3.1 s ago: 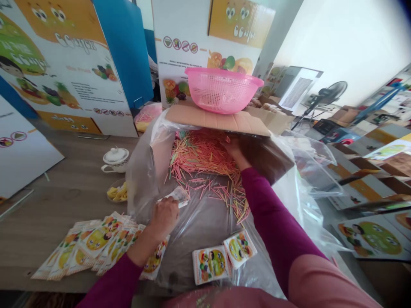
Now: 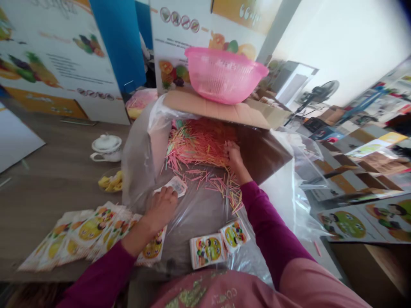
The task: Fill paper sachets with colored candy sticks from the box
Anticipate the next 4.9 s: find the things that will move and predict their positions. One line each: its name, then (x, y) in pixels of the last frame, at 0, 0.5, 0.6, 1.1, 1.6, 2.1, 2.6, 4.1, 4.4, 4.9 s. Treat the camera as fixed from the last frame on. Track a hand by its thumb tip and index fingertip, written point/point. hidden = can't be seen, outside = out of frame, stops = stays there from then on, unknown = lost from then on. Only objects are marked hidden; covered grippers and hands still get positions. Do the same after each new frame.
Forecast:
fruit-print paper sachet: (175, 187) (175, 190) (175, 189) (175, 189) (174, 189) (174, 192) (174, 198) (153, 251) stops
small bunch of colored candy sticks: (229, 146) (195, 193) (196, 193) (203, 189) (200, 185) (196, 185) (184, 196) hidden hidden hidden
small bunch of colored candy sticks: hidden hidden hidden hidden hidden hidden hidden (229, 142) (216, 173) (201, 186)
left hand: (170, 204)/(176, 202) (171, 197)/(171, 201) (170, 197)/(170, 202) (169, 201)/(172, 199) (170, 201)/(173, 200) (172, 196)/(169, 199) (185, 206)/(181, 205) (170, 205)/(171, 208) (171, 203)/(174, 203) (169, 199)/(172, 200)
right hand: (220, 145)/(222, 149) (187, 196)/(186, 201) (187, 196)/(184, 199) (194, 188)/(185, 192) (200, 179)/(190, 188) (203, 169)/(184, 174) (191, 187)/(169, 185) (227, 145)/(227, 145) (208, 174)/(213, 173) (195, 185)/(194, 186)

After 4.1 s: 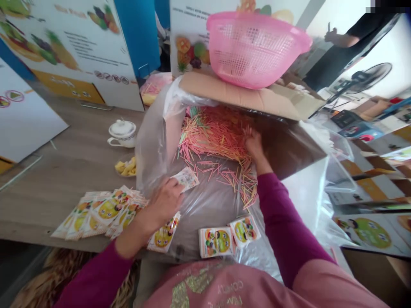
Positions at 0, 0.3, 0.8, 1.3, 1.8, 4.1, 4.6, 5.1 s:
fruit-print paper sachet: (186, 180) (186, 180) (189, 177) (187, 178) (187, 182) (166, 231) stops
small bunch of colored candy sticks: (248, 132) (231, 164) (215, 176) (211, 185) (210, 180) hidden hidden hidden
left hand: (183, 192)/(183, 195) (183, 189)/(186, 191) (182, 186)/(184, 187) (179, 186)/(182, 188) (195, 192)/(183, 195) (181, 190)/(184, 190) (178, 185)/(181, 190) (178, 185)/(183, 186)
right hand: (245, 135)/(246, 135) (223, 165)/(228, 164) (209, 175)/(207, 175) (202, 183)/(200, 191) (223, 160)/(192, 168) unknown

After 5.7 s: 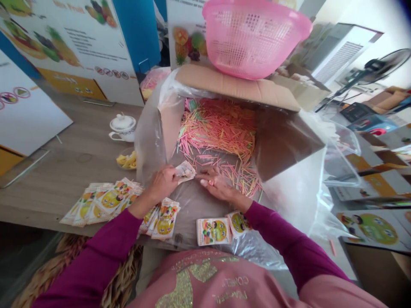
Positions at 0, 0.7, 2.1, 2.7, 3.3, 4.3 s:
bunch of filled fruit-print sachets: (106, 203) (106, 203) (106, 203) (106, 203) (132, 209) (129, 211)
fruit-print paper sachet: (184, 172) (185, 173) (175, 240) (177, 229) hidden hidden
small bunch of colored candy sticks: (207, 178) (199, 170) hidden hidden hidden hidden
left hand: (176, 177)/(177, 182) (195, 184)/(185, 187) (185, 243)/(182, 251) (168, 221)/(170, 221) (106, 191)/(100, 205) (126, 219)/(120, 199)
right hand: (198, 181)/(194, 180) (195, 164)/(176, 160) (182, 230)/(173, 234) (182, 231)/(176, 228) (167, 221)/(165, 221) (140, 224)/(149, 194)

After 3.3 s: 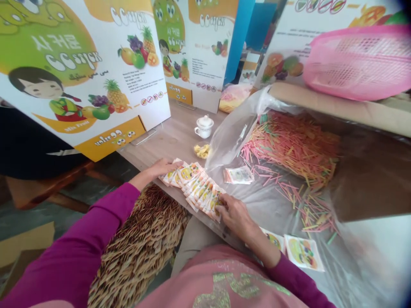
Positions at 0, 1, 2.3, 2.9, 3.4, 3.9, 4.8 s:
bunch of filled fruit-print sachets: (195, 186) (195, 185) (213, 195) (213, 190) (209, 192) (210, 192) (205, 190)
left hand: (186, 165)/(176, 173) (198, 188)/(193, 174) (211, 213)/(203, 171) (210, 209)/(204, 167) (192, 198)/(198, 184) (199, 201)/(204, 182) (200, 206)/(199, 171)
right hand: (220, 207)/(218, 207) (202, 199)/(210, 179) (217, 214)/(216, 178) (213, 208)/(213, 186) (213, 208)/(215, 187) (214, 209)/(215, 187) (211, 210)/(209, 179)

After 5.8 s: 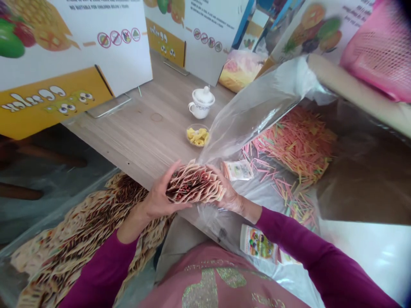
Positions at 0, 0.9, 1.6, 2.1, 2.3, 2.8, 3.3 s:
bunch of filled fruit-print sachets: (195, 184) (197, 182) (202, 180) (199, 179) (198, 178) (180, 181) (74, 189)
left hand: (192, 206)/(179, 160) (193, 196)/(188, 154) (202, 197)/(194, 175) (202, 194)/(195, 170) (201, 190)/(196, 172) (181, 189)/(182, 170) (80, 196)/(73, 184)
right hand: (202, 204)/(201, 166) (201, 203)/(199, 163) (197, 199)/(194, 171) (194, 197)/(192, 173) (193, 195)/(192, 171) (197, 198)/(197, 169) (200, 192)/(198, 180)

